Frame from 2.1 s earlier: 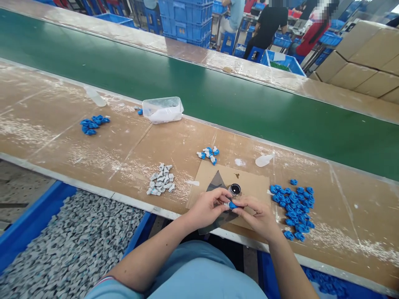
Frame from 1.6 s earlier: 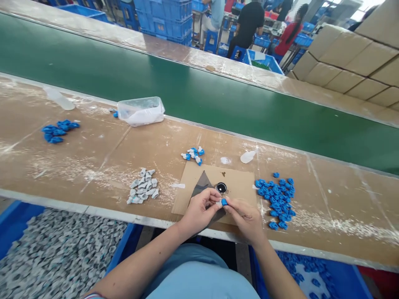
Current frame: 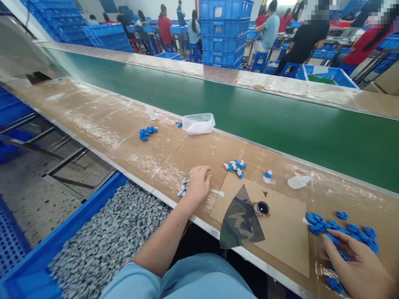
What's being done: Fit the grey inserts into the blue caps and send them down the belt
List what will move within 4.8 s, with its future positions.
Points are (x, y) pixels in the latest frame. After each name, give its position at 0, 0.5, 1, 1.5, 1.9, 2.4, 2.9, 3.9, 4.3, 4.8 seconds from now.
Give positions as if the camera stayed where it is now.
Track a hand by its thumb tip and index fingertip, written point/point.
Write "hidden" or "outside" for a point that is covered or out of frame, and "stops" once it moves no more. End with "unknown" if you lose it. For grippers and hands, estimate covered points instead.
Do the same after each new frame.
blue cap: hidden (298, 222) (272, 210) (271, 211) (268, 218) (258, 222) (261, 223) (261, 176) stops
grey insert: hidden hidden (211, 169) (246, 206) (248, 210) (252, 221) (255, 223) (265, 175) stops
blue cap: hidden hidden hidden hidden hidden hidden hidden hidden (281, 217) (269, 210)
grey insert: hidden hidden (212, 171) (211, 166) (211, 166) (211, 166) (211, 166) (211, 166) (216, 170) (248, 210)
left hand: (208, 176)/(213, 171) (201, 168)/(204, 166) (211, 171)/(212, 166) (250, 209)/(246, 204) (250, 206)/(249, 209) (259, 226)/(256, 224) (263, 228)/(258, 226) (203, 170)/(207, 165) (217, 173)/(218, 173) (252, 214)/(250, 210)

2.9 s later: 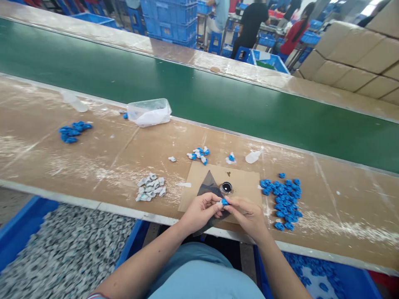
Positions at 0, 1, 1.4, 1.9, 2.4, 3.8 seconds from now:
blue cap: (224, 202) (222, 158) stops
grey insert: (220, 203) (225, 157) stops
blue cap: hidden hidden (241, 190) (232, 187) (233, 188) (196, 158)
grey insert: (172, 159) (172, 159) (178, 162) (213, 193) (215, 195) (192, 162)
left hand: (226, 205)/(224, 205) (163, 165)/(168, 159) (180, 165)/(180, 165) (217, 196)/(215, 193) (218, 199)/(215, 191) (193, 164)/(194, 160)

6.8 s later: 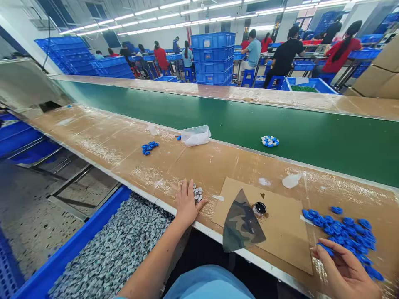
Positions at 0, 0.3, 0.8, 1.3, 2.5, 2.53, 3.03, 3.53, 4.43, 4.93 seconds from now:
small pile of grey inserts: (196, 194) (207, 185) (201, 182) stops
blue cap: (326, 249) (312, 239) (278, 220) (265, 207) (255, 221) (255, 222) (245, 173) (241, 171) stops
grey insert: hidden hidden hidden (235, 203) (250, 223) (251, 224) (240, 174) stops
blue cap: hidden hidden hidden hidden hidden hidden (322, 225) (302, 219) (265, 208) (267, 211)
grey insert: hidden hidden hidden hidden hidden hidden hidden hidden (238, 202) (245, 210)
left hand: (204, 198)/(191, 181) (213, 190)/(209, 177) (214, 182)/(222, 182) (235, 205)/(238, 200) (256, 228)/(253, 219) (257, 228)/(253, 219) (240, 176)/(241, 173) (213, 181)/(217, 179) (243, 205)/(241, 201) (248, 214)/(248, 209)
right hand: (315, 245)/(318, 241) (305, 237)/(307, 229) (276, 224)/(275, 216) (270, 213)/(264, 208) (257, 229)/(252, 225) (257, 229)/(252, 225) (317, 222)/(313, 218) unknown

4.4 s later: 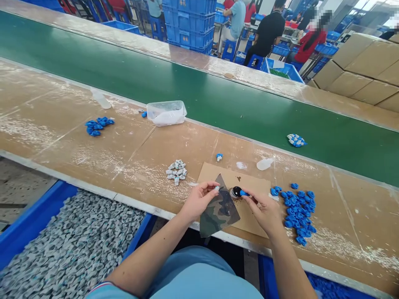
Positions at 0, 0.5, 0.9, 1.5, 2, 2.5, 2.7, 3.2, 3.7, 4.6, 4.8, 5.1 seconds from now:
blue cap: (243, 193) (245, 195) (233, 203) (237, 203) (216, 158) stops
grey insert: (217, 189) (224, 196) (228, 204) (231, 204) (213, 157) stops
blue cap: hidden hidden hidden hidden (275, 194) (275, 196) (261, 195) (242, 193) (244, 198) (235, 208) (232, 198) (213, 160)
grey insert: hidden hidden hidden hidden hidden hidden hidden (186, 167) (224, 197) (230, 209) (226, 198) (209, 158)
left hand: (221, 191)/(219, 186) (225, 199)/(225, 193) (230, 206)/(230, 200) (235, 203)/(230, 197) (208, 160)/(211, 155) (177, 161)/(185, 161) (179, 161)/(186, 163) (190, 165)/(193, 163) (226, 201)/(222, 192) (236, 212)/(232, 204) (227, 197)/(227, 191) (208, 162)/(210, 159)
right hand: (245, 195)/(240, 191) (246, 198)/(241, 193) (236, 207)/(230, 201) (240, 209)/(235, 199) (271, 194)/(268, 191) (269, 195)/(268, 192) (260, 197)/(258, 191) (246, 196)/(239, 191) (246, 202)/(240, 196) (236, 214)/(230, 207) (251, 205)/(246, 198) (280, 189)/(274, 186)

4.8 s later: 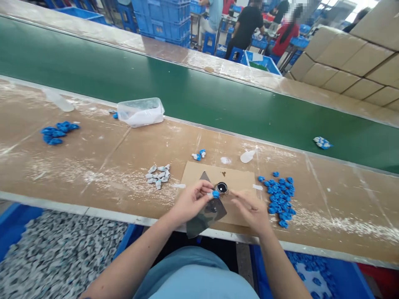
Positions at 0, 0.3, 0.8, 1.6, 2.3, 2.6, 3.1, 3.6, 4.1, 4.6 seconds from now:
blue cap: (216, 194) (195, 158) (187, 161) stops
grey insert: (211, 195) (191, 156) (185, 157) stops
blue cap: hidden (262, 180) (250, 184) (228, 188) (217, 202) (219, 201) (188, 160) (201, 160) stops
grey insert: hidden hidden hidden (198, 192) (212, 204) (214, 202) (184, 157) (196, 156) stops
blue cap: hidden hidden hidden hidden hidden hidden (269, 185) (247, 190) (231, 188) (228, 189)
grey insert: hidden hidden hidden hidden hidden hidden hidden (172, 166) (197, 187) (207, 193)
left hand: (213, 194)/(212, 188) (193, 161)/(194, 157) (163, 170)/(171, 168) (207, 196)/(206, 188) (216, 206)/(217, 197) (216, 200)/(215, 192) (184, 162)/(188, 155) (173, 167)/(176, 167) (198, 184)/(199, 182) (211, 192)/(210, 190)
right hand: (237, 199)/(231, 192) (264, 178)/(259, 176) (248, 185)/(248, 181) (231, 191)/(227, 187) (220, 205)/(215, 202) (226, 204)/(221, 198) (265, 183)/(265, 183) (245, 192)/(243, 187) (233, 190)/(229, 186) (231, 191)/(226, 187)

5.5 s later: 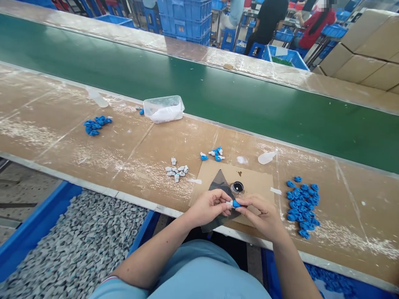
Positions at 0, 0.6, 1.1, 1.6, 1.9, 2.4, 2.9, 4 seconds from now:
blue cap: (236, 203) (239, 203) (217, 160) (220, 167) stops
grey insert: (230, 203) (234, 203) (214, 162) (216, 168) stops
blue cap: hidden hidden (301, 226) (283, 209) (259, 197) (243, 188) (247, 191) (236, 204)
grey insert: hidden hidden hidden hidden hidden (208, 184) (222, 194) (231, 204)
left hand: (237, 206)/(232, 205) (240, 206)/(234, 205) (213, 168)/(214, 163) (187, 171)/(188, 168) (185, 168)/(193, 167) (213, 190)/(211, 183) (229, 199)/(225, 192) (236, 208)/(231, 201)
right hand: (238, 207)/(234, 205) (238, 208)/(234, 201) (299, 228)/(302, 233) (282, 213)/(282, 208) (260, 200)/(256, 195) (246, 191)/(240, 187) (249, 195)/(244, 190) (237, 209)/(233, 203)

